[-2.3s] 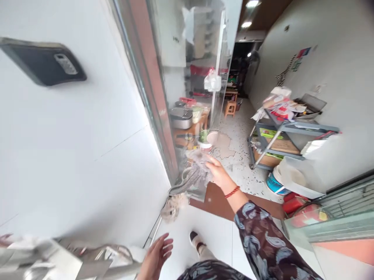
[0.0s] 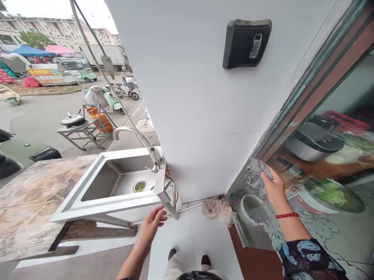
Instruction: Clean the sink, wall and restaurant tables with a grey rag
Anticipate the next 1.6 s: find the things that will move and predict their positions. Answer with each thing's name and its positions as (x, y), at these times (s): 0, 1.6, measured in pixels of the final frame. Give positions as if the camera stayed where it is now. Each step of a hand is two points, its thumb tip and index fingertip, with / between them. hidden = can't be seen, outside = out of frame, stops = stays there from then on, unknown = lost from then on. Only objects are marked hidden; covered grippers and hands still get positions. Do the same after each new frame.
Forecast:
grey rag: (258, 172) (180, 123)
left hand: (165, 207)/(166, 205) (130, 215)/(135, 218)
right hand: (260, 163)/(261, 155) (181, 138)/(179, 128)

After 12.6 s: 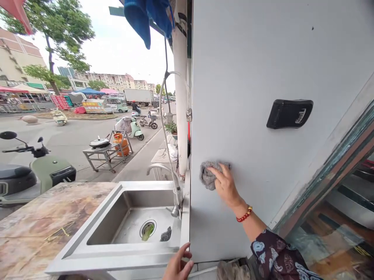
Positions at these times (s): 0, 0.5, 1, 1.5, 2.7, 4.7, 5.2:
grey rag: (212, 173) (195, 174) (205, 170) (200, 209) (120, 214) (144, 190) (148, 198)
left hand: (193, 260)/(193, 245) (132, 269)/(142, 256) (107, 273)/(120, 263) (128, 241)/(135, 237) (117, 215)/(114, 218) unknown
right hand: (219, 176)/(204, 167) (195, 184)/(193, 174) (202, 180)/(207, 170) (201, 209)/(203, 204) (142, 209)/(145, 203) (137, 202)/(136, 193) (154, 187)/(152, 188)

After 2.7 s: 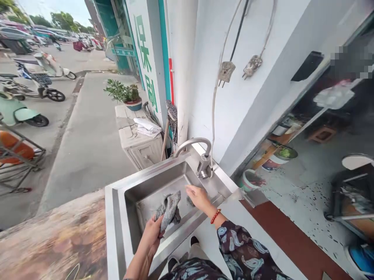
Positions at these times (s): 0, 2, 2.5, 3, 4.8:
grey rag: (168, 210) (172, 176) (176, 182) stops
right hand: (188, 191)/(183, 185) (173, 189)/(166, 183) (175, 169)/(170, 172) (173, 170)/(170, 168) (172, 174)/(171, 175)

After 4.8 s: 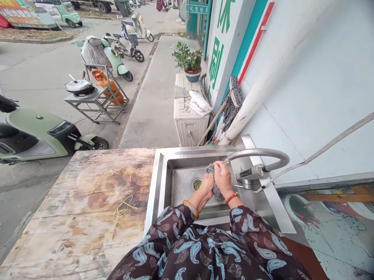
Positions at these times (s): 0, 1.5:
grey rag: (215, 180) (219, 174)
left hand: (214, 170)/(216, 173) (204, 154)/(217, 162)
right hand: (214, 167)/(212, 167) (228, 170)/(226, 172)

